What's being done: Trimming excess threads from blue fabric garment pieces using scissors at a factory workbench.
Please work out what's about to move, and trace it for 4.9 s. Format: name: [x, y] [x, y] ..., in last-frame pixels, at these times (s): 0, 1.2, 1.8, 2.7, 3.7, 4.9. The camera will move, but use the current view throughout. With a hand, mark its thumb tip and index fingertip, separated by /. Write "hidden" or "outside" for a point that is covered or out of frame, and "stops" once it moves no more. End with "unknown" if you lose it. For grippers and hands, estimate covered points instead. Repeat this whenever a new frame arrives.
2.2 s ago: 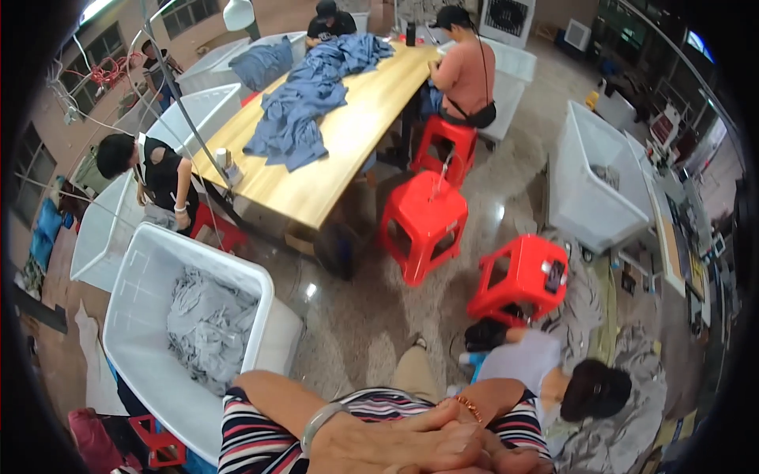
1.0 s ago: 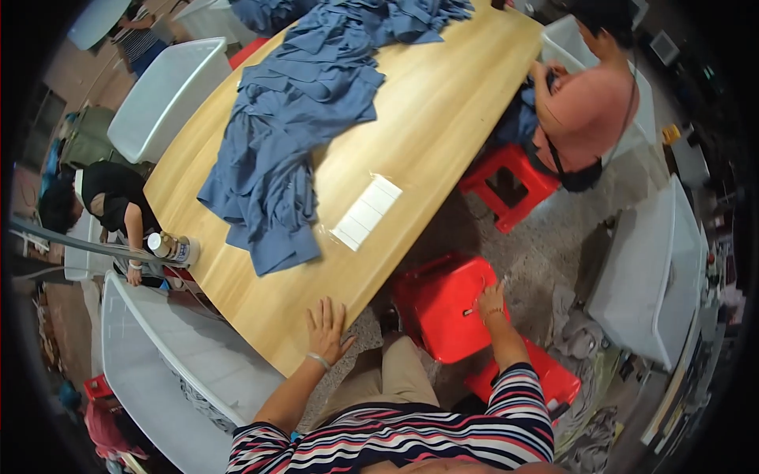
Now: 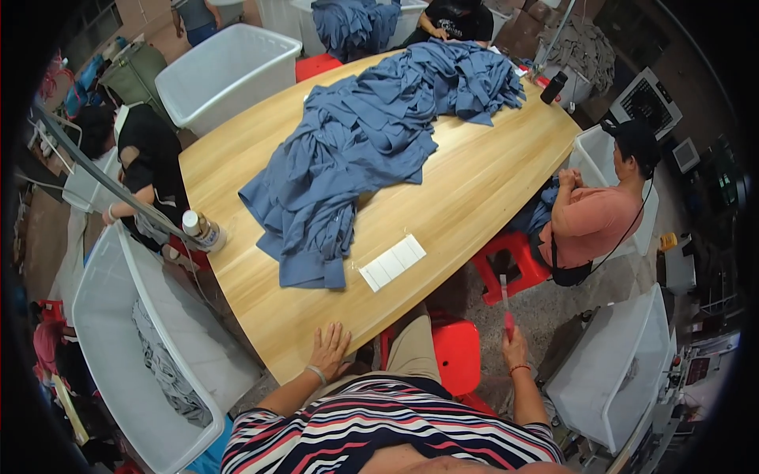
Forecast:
red air blow gun with metal nozzle: [508, 318] [482, 178] [495, 156] [488, 80] hidden hidden
pile of blue garments: [362, 148] [362, 148] [362, 148] [423, 96] [424, 110] [376, 188]
left hand: [350, 364]/[347, 333] [381, 173]/[363, 144] [386, 176]/[370, 148] [398, 75]/[378, 59] [465, 83]/[460, 75] [313, 156]/[302, 129]
right hand: [504, 332]/[509, 331] [483, 196]/[485, 196] [495, 171]/[496, 172] [486, 90]/[487, 94] [481, 111]/[480, 101] [403, 207]/[407, 206]

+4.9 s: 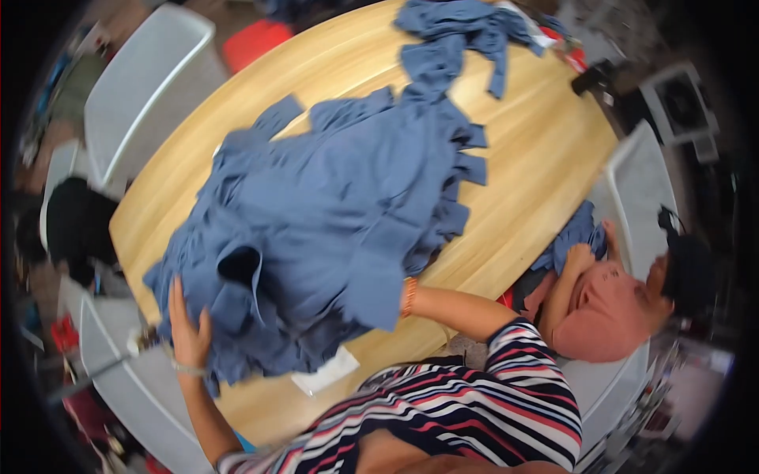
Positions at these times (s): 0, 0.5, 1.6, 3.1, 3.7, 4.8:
red air blow gun with metal nozzle: hidden hidden [482, 158] [517, 157] [477, 145] [458, 35]
pile of blue garments: [326, 231] [306, 230] [314, 239] [314, 239] [308, 230] [324, 218]
blue long-sleeved shirt: [457, 33] [457, 33] [457, 33] [381, 49] [413, 82] [418, 81]
left hand: [211, 316]/[186, 281] [349, 348]/[361, 309] [349, 133]/[338, 93] [349, 29]/outside [215, 331]/[199, 297] [355, 76]/[370, 86]
right hand: [342, 308]/[349, 303] [302, 345]/[284, 337] [484, 180]/[489, 171] [507, 177]/[510, 170] [469, 170]/[477, 164] [463, 93]/[443, 57]

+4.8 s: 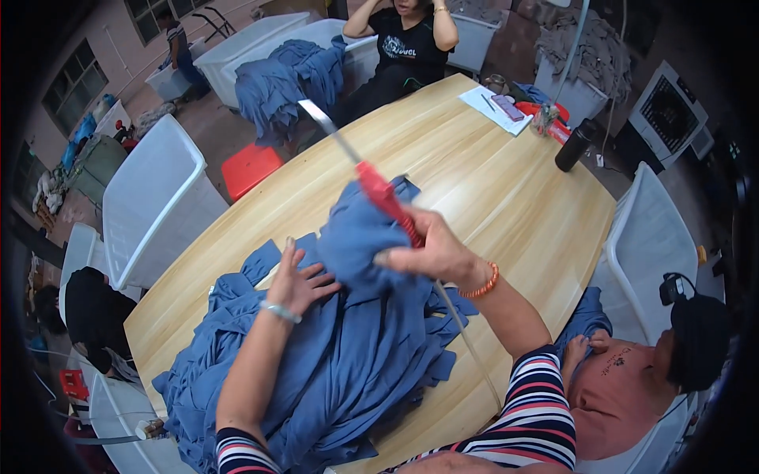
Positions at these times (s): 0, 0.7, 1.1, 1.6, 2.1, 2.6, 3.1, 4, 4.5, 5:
red air blow gun with metal nozzle: [377, 190] [445, 340] [431, 344] [511, 268] [312, 448] [370, 410] [443, 410] [421, 453] [453, 447] [446, 465]
blue long-sleeved shirt: [362, 237] [274, 408] [304, 380] [289, 401] [284, 419] [317, 428] [336, 389] [344, 387] [357, 372] [358, 383]
left hand: [299, 242]/[323, 242] [215, 462]/[200, 434] [222, 458]/[206, 446] [277, 457]/[250, 439] outside/[327, 454] [272, 428]/[271, 419] [324, 434]/[328, 431] [325, 428]/[322, 415] [371, 438]/[369, 428] [351, 404]/[359, 403]
right hand: [384, 263]/[369, 218] [427, 391]/[439, 355] [420, 378]/[426, 353] [493, 305]/[513, 289] [329, 472]/[326, 458] [372, 438]/[366, 421] [440, 423]/[449, 410] [417, 467]/[420, 453] [448, 456]/[453, 442] outside/[451, 459]

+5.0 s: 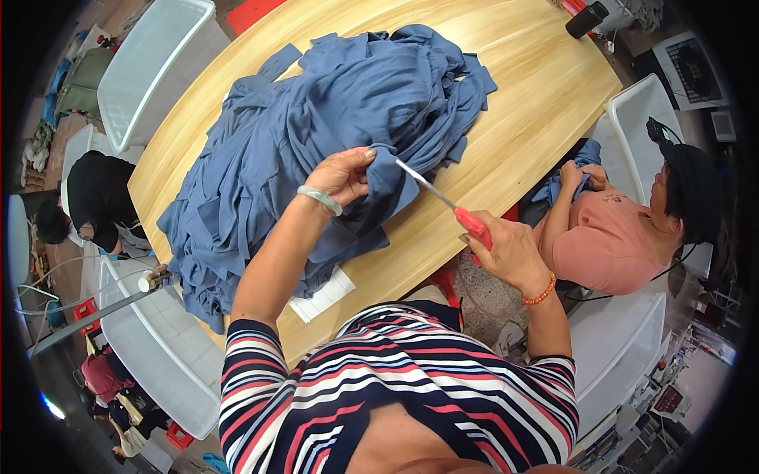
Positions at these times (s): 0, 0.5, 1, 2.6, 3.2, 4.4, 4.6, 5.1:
red air blow gun with metal nozzle: [467, 220] [463, 232] [454, 249] [421, 177] [390, 232] [342, 223] [304, 234] [347, 208]
blue long-sleeved shirt: [379, 124] [389, 126] [376, 130] [451, 143] stops
blue long-sleeved shirt: hidden hidden hidden [276, 166] [292, 161] [278, 180] [273, 172] [295, 197]
left hand: [371, 149]/[379, 149] [376, 169]/[380, 172] [374, 171]/[382, 172] [310, 244]/[301, 231] [304, 196]/[299, 187] [275, 208]/[280, 208] [276, 208]/[283, 211] [372, 235]/[371, 209]
right hand: [470, 236]/[472, 212] [467, 251]/[477, 234] [460, 268]/[465, 252] [426, 196]/[414, 166] [400, 249]/[383, 216] [360, 236]/[347, 210] [324, 241]/[312, 221] [420, 244]/[413, 228]

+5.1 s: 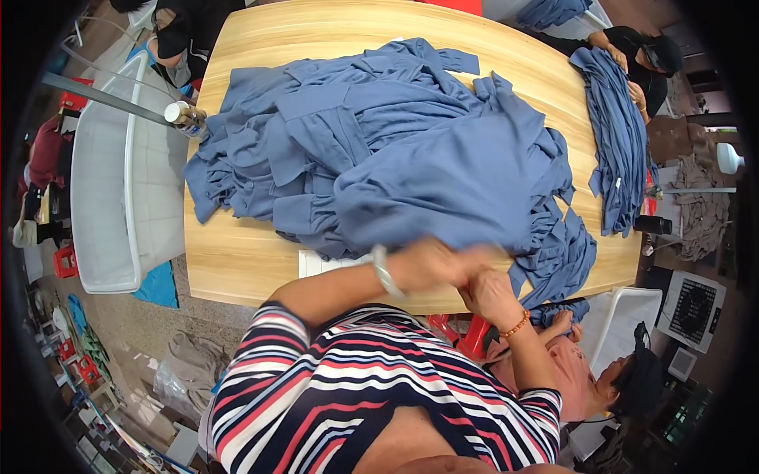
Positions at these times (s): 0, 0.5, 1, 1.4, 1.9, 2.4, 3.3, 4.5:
red air blow gun with metal nozzle: [460, 229] [494, 237] [522, 243] [502, 207] [477, 247] [453, 269] [435, 299] hidden
blue long-sleeved shirt: [445, 190] [608, 214] [566, 226] stops
blue long-sleeved shirt: hidden [479, 181] [461, 177] [407, 225] [437, 179] [431, 186] [432, 195] [463, 253]
left hand: [459, 263]/[476, 246] [505, 315]/[521, 302] [383, 273]/[388, 253] [319, 195]/[326, 160] [366, 224]/[358, 203] [371, 232]/[376, 238] [362, 225]/[369, 218] [443, 342]/[468, 338]
right hand: [462, 289]/[465, 275] [583, 283]/[586, 282] [508, 249]/[522, 228] [482, 217]/[494, 201] [466, 257]/[476, 234] [448, 280]/[455, 252] [432, 313]/[435, 293] [472, 265]/[455, 256]

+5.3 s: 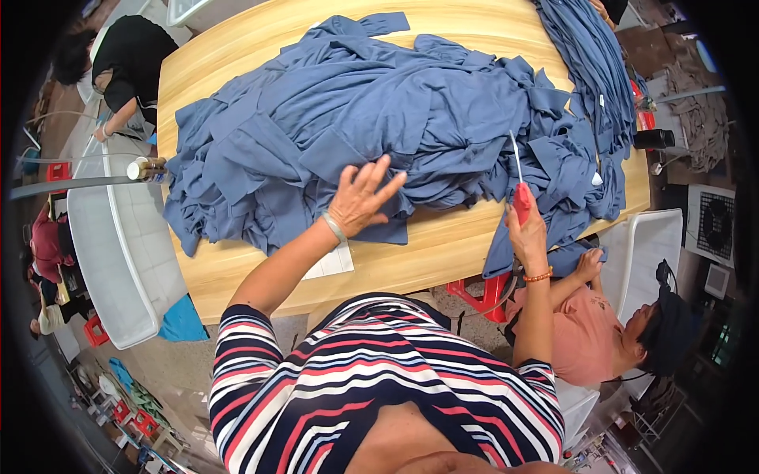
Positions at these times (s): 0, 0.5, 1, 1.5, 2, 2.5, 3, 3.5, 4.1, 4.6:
red air blow gun with metal nozzle: [522, 199] [521, 188] [470, 189] [468, 193] [470, 184] [398, 137] [415, 210] [456, 203] [496, 196] [488, 195]
blue long-sleeved shirt: [397, 124] [367, 119] [391, 109] [391, 115] [385, 110] [380, 109] [420, 93] [596, 158] [559, 152] [559, 152]
blue long-sleeved shirt: hidden hidden hidden hidden hidden hidden hidden [407, 120] [379, 134] [363, 131]
left hand: [384, 213]/[400, 180] [243, 97]/[247, 91] [386, 114]/[382, 113] [393, 123]/[374, 119] [344, 81]/[345, 84] [341, 94]/[346, 100] [361, 98]/[375, 89] [534, 280]/[560, 259] [337, 214]/[336, 198] [243, 136]/[244, 128]
right hand: [512, 207]/[524, 183] [511, 199]/[523, 171] [468, 205]/[471, 171] [461, 206]/[465, 180] [464, 196]/[468, 171] [402, 153]/[413, 136] [425, 222]/[427, 203] [595, 188]/[595, 193] [490, 206]/[496, 182] [480, 207]/[486, 178]

